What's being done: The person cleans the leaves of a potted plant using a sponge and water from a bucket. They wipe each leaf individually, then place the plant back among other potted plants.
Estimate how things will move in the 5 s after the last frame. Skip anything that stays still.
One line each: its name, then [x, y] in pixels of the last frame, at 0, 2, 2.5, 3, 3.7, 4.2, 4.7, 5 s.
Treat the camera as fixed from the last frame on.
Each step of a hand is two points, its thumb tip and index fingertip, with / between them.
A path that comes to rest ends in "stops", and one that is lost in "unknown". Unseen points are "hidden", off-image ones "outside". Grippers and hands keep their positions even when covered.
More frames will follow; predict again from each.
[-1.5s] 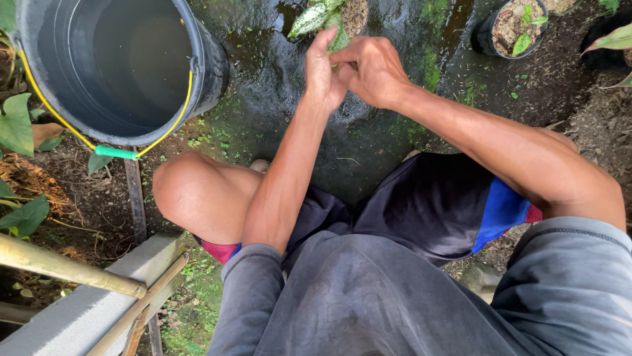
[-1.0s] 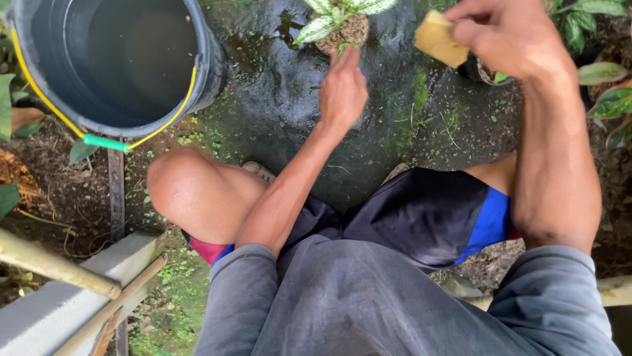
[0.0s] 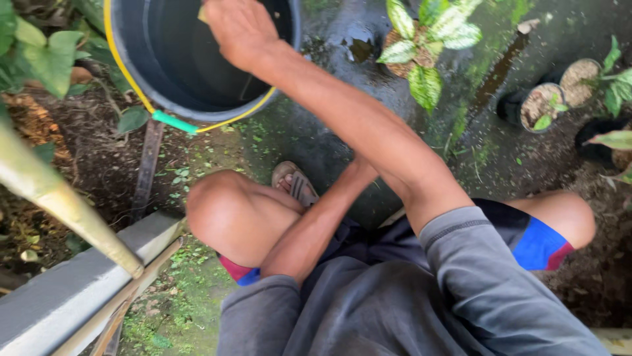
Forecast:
yellow sponge: [203, 14] hidden [243, 27] [233, 1] stops
potted plant with speckled leaves: [415, 47] [415, 47] [415, 47] [415, 47] [404, 52] [431, 40] hidden hidden
left hand: [402, 143]/[395, 126] [424, 58]/[429, 31] [426, 108]/[420, 101] [380, 100]/[380, 93] [367, 52]/[368, 43] [382, 39]/[384, 41] unknown

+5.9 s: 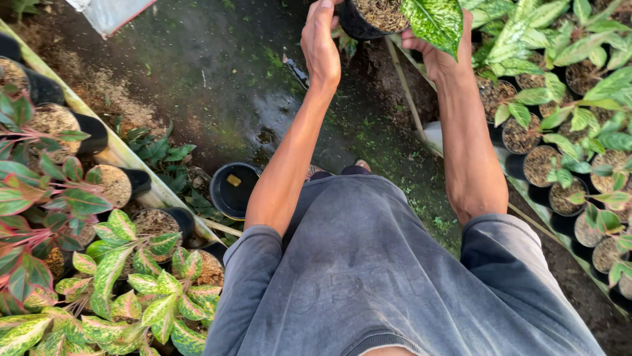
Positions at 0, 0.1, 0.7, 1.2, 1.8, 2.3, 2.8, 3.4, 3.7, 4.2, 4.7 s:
potted plant with speckled leaves: [387, 14] [402, 19] [486, 30] outside outside outside outside outside outside outside outside
left hand: [321, 8]/outside [338, 9]/outside [425, 28]/[437, 22] outside/[413, 1] outside outside outside outside outside outside outside
right hand: [432, 3]/[419, 3] [449, 9]/[436, 9] [524, 36]/[517, 35] outside outside outside outside outside outside outside outside

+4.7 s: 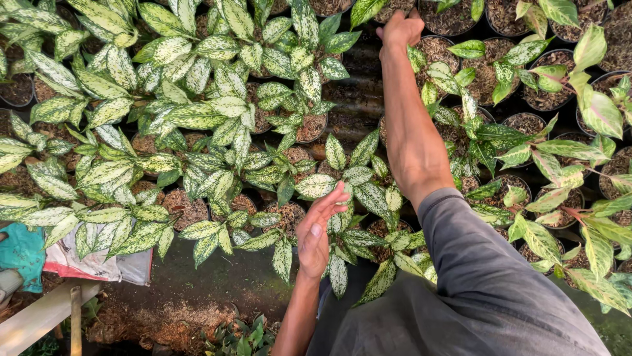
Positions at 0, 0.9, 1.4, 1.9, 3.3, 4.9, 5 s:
potted plant with speckled leaves: [393, 8] outside outside outside hidden hidden hidden
left hand: [318, 223]/[338, 189] [325, 227]/[344, 192] [324, 222]/[342, 186] [317, 253]/[336, 212] outside [320, 345]/[313, 334] [323, 351]/[315, 340]
right hand: [401, 7]/[417, 0] outside outside unknown

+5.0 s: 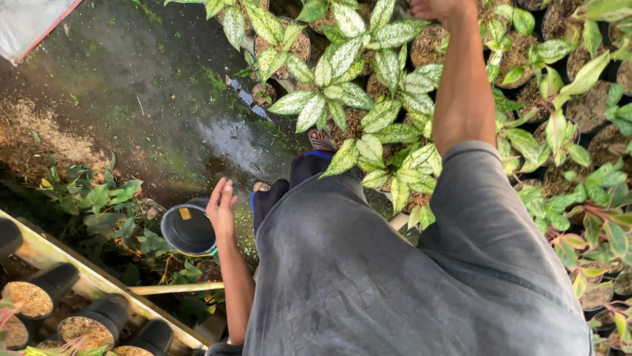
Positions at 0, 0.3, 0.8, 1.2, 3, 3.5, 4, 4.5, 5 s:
potted plant with long speckled leaves: [370, 40] [370, 40] [374, 43] [372, 47] [311, 161] [255, 162] [242, 181] [225, 194] [224, 198]
left hand: [228, 186]/[224, 178] [232, 194]/[228, 187] [234, 197]/[229, 189] [236, 197]/[230, 190] [269, 172]/[283, 152] [239, 191]/[239, 184] [232, 212]/[220, 200] [221, 221]/[209, 212] [225, 225]/[216, 216]
right hand: outside [394, 19]/[391, 13] [390, 30]/[389, 22] [388, 29]/[388, 24] unknown

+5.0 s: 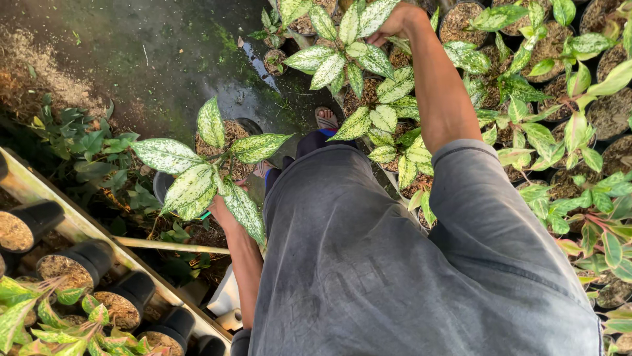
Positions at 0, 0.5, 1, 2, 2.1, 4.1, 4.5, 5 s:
potted plant with long speckled leaves: [222, 153] [222, 147] [221, 154] [159, 198] [155, 201] [201, 141] [195, 137] [170, 137]
potted plant with white-speckled leaves: [346, 51] [343, 53] [324, 56] [220, 130] [212, 132] hidden [172, 95] [173, 101]
left hand: [220, 181]/[212, 170] [217, 181]/[211, 170] [217, 185]/[214, 175] [178, 209]/[180, 210] [178, 209]/[181, 212] [222, 145]/[219, 146] [216, 140]/[214, 140] [181, 133]/[182, 130]
right hand: [368, 37]/[369, 43] [362, 42]/[366, 42] [345, 39]/[347, 39] [265, 123]/[267, 119] [259, 128]/[261, 127] [173, 73]/[175, 75] [172, 78]/[175, 78] [226, 104]/[220, 97]

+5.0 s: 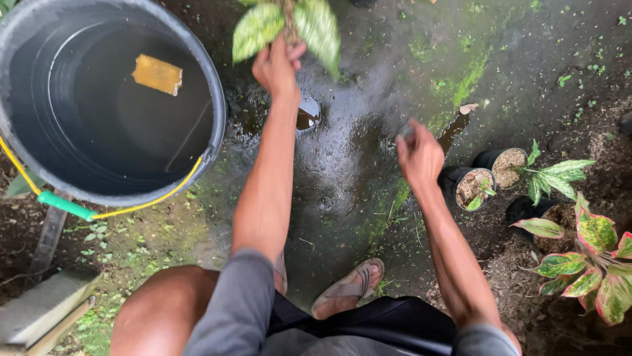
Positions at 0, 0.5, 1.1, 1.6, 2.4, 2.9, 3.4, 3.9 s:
potted plant with long speckled leaves: [288, 20] [305, 31] [290, 28] [277, 24] [277, 24] [277, 24] [277, 24] hidden
small black pot with seedling: [473, 188] [473, 188] [473, 188] [473, 188] [465, 195] [462, 203] [467, 201] [470, 203]
left hand: [279, 36]/[283, 37] [275, 11]/[271, 9] [256, 10]/[238, 3] [377, 112]/[373, 93] [361, 223]/[373, 204] [346, 226]/[357, 206] [349, 218]/[361, 198] [327, 207]/[337, 191]
right hand: [399, 140]/[410, 122] [436, 231]/[440, 213] [437, 245]/[440, 227] [432, 206]/[427, 208] [450, 207]/[452, 206] [456, 215]/[454, 212] [446, 209]/[447, 208] [456, 221]/[466, 217]

